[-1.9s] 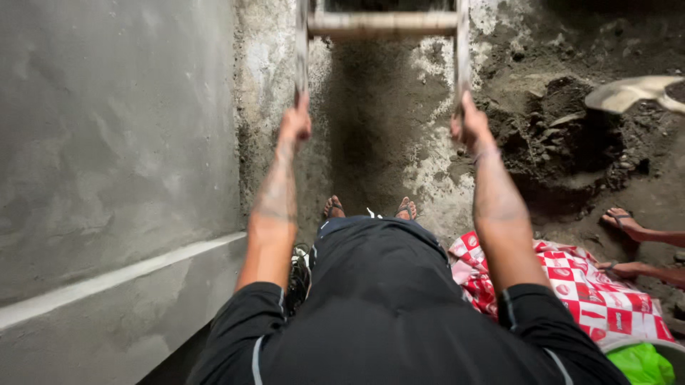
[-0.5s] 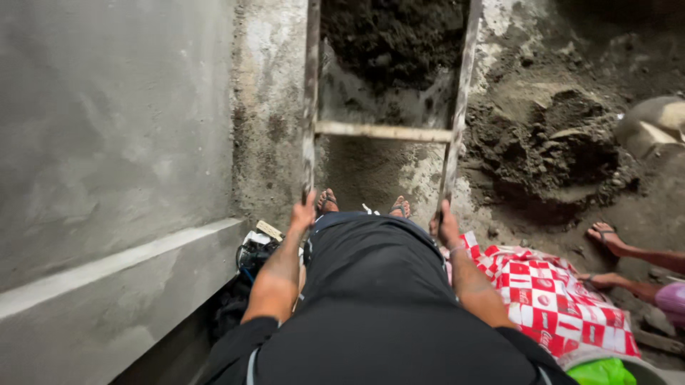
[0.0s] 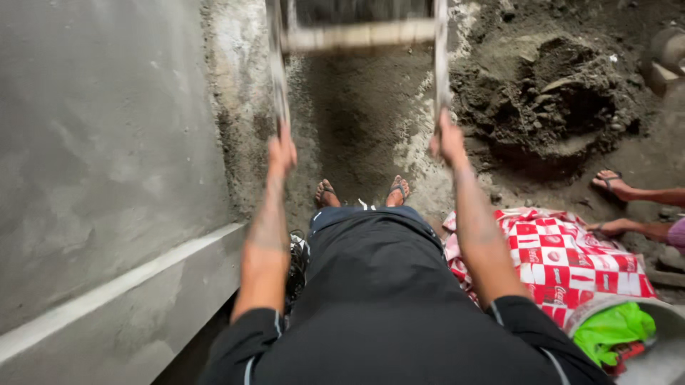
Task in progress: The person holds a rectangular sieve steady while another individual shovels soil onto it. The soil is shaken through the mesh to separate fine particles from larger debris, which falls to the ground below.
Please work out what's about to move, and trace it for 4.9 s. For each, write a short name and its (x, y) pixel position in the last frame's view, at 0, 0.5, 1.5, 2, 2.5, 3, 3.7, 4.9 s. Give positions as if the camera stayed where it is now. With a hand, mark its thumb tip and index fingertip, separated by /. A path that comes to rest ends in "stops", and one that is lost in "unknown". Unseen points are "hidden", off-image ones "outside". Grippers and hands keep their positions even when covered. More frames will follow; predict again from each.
wooden-framed rectangular sieve: (362, 16) (363, 22) outside (363, 33) outside (360, 20) (356, 46) outside
left hand: (287, 123)/(299, 151) (299, 129)/(306, 160) (285, 81)/(294, 116) (300, 189)/(309, 215) (278, 88)/(290, 123) (299, 164)/(309, 182) (298, 193)/(308, 219) (276, 85)/(288, 120)
right hand: (445, 109)/(432, 138) (443, 117)/(430, 147) (456, 71)/(440, 98) (438, 186)/(422, 209) (452, 72)/(436, 103) (439, 151)/(425, 179) (435, 187)/(420, 209) (448, 76)/(433, 105)

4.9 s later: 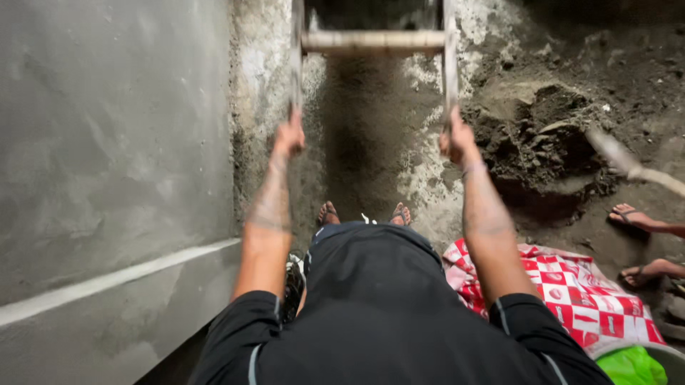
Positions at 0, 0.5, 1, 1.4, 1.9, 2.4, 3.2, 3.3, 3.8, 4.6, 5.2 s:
wooden-framed rectangular sieve: (372, 21) (372, 74) (377, 25) (371, 79) (377, 23) (373, 71) (377, 71) (376, 65) (378, 48) (378, 37) (376, 57)
left hand: (298, 111)/(306, 143) (302, 209)/(315, 241) (294, 87)/(304, 114) (308, 210)/(313, 233) (295, 87)/(304, 115) (308, 198)/(315, 227) (307, 205)/(318, 231) (308, 189)/(317, 215) (302, 142)/(310, 160) (291, 79)/(305, 108) (309, 155)/(313, 178)
right hand: (453, 112)/(439, 138) (441, 212)/(425, 237) (467, 87)/(453, 110) (442, 217)/(423, 239) (469, 90)/(449, 116) (440, 204)/(424, 231) (446, 214)/(429, 236) (444, 198)/(428, 223) (464, 139)/(443, 166) (477, 76)/(460, 113) (448, 157)/(436, 178)

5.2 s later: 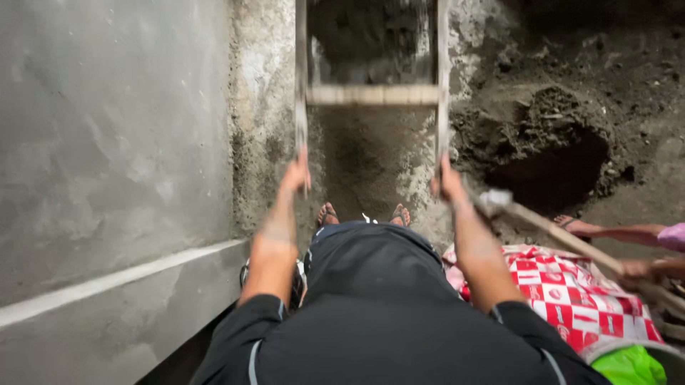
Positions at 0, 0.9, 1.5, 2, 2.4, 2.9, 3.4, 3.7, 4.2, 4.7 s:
wooden-framed rectangular sieve: (372, 49) (372, 40) (370, 87) (383, 16) (375, 66) (384, 12) (377, 58) (387, 19) (376, 76) (377, 34)
left hand: (305, 149)/(309, 172) (306, 136)/(310, 166) (307, 210)/(314, 238) (300, 79)/(309, 110) (307, 200)/(315, 224) (295, 97)/(310, 122) (306, 169)/(316, 195) (295, 78)/(311, 102) (308, 190)/(313, 220) (300, 130)/(309, 155)
right hand: (444, 151)/(432, 172) (449, 137)/(433, 167) (442, 216)/(430, 232) (478, 80)/(463, 103) (443, 206)/(424, 221) (477, 91)/(456, 120) (451, 175)/(434, 202) (485, 78)/(466, 108) (441, 202)/(427, 228) (455, 131)/(440, 164)

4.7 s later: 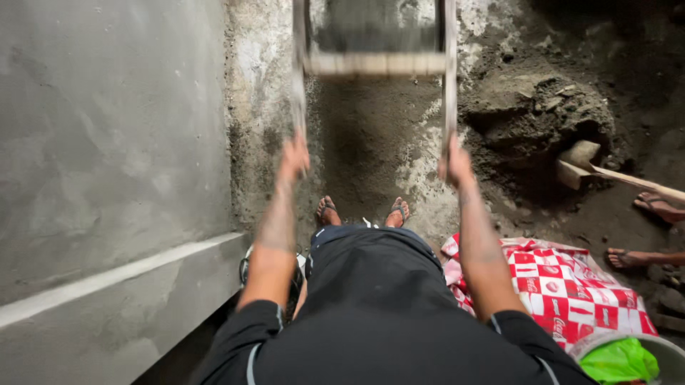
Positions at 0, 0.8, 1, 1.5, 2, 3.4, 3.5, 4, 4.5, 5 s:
wooden-framed rectangular sieve: (375, 32) (375, 12) (373, 56) (373, 15) (372, 59) (380, 22) (384, 21) (373, 73) (378, 30) (371, 56)
left hand: (298, 129)/(307, 154) (295, 83)/(301, 109) (305, 175)/(311, 197) (299, 104)/(304, 136) (299, 191)/(310, 217) (301, 83)/(310, 116) (298, 79)/(309, 108) (304, 205)/(315, 232) (299, 115)/(311, 145) (307, 173)/(313, 203)
right hand: (453, 130)/(437, 162) (462, 84)/(450, 111) (440, 178)/(434, 186) (450, 107)/(438, 132) (436, 201)/(423, 215) (464, 88)/(456, 115) (473, 85)/(462, 112) (442, 211)/(424, 232) (467, 113)/(452, 128) (444, 177)/(429, 199)

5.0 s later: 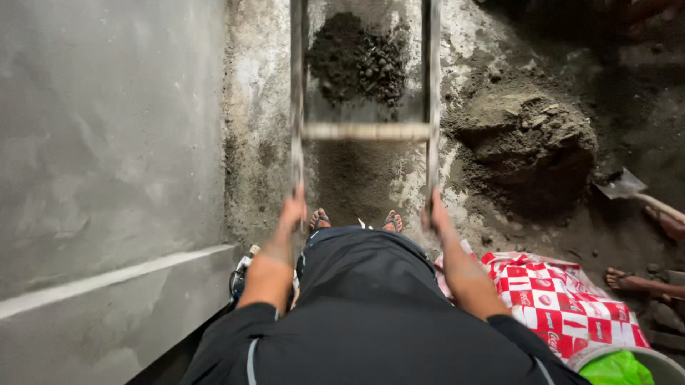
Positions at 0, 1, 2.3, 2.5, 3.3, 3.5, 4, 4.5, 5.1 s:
wooden-framed rectangular sieve: (366, 68) (372, 43) (368, 40) (369, 90) (367, 62) (370, 81) (374, 24) (370, 72) (367, 76)
left hand: (302, 179)/(307, 209) (303, 141)/(308, 165) (300, 146)/(307, 171) (302, 213)/(307, 235) (302, 185)/(307, 213) (304, 214)/(307, 240) (297, 103)/(307, 131) (301, 197)/(308, 224) (299, 197)/(306, 223)
right hand: (436, 186)/(422, 208) (443, 143)/(431, 169) (444, 149)/(433, 171) (433, 220)/(418, 234) (436, 191)/(422, 211) (429, 230)/(423, 236) (459, 100)/(447, 126) (433, 206)/(417, 227) (435, 203)/(429, 210)

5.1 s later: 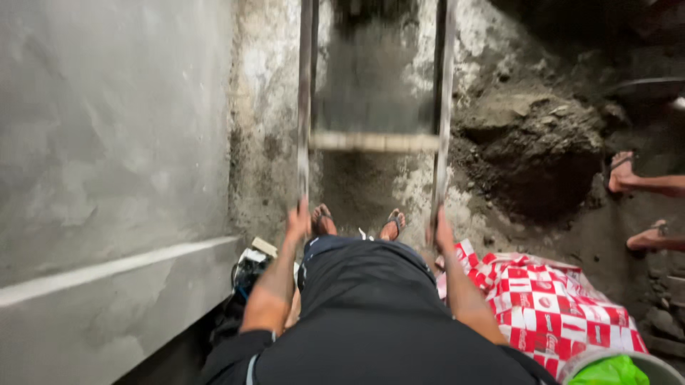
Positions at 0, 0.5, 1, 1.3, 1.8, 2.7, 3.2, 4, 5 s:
wooden-framed rectangular sieve: (376, 75) (380, 36) (377, 73) (378, 39) (377, 48) (379, 73) (381, 17) (376, 44) (382, 19)
left hand: (304, 193)/(310, 220) (307, 115)/(309, 147) (310, 212)/(314, 240) (309, 159)/(310, 187) (305, 176)/(310, 196) (308, 196)/(312, 220) (311, 96)/(310, 126) (305, 141)/(304, 159) (310, 101)/(311, 134)
right hand: (439, 203)/(433, 210) (453, 125)/(446, 142) (439, 224)/(423, 245) (443, 168)/(430, 188) (441, 183)/(429, 204) (441, 207)/(425, 227) (460, 102)/(447, 128) (445, 146)/(432, 169) (461, 109)/(447, 132)

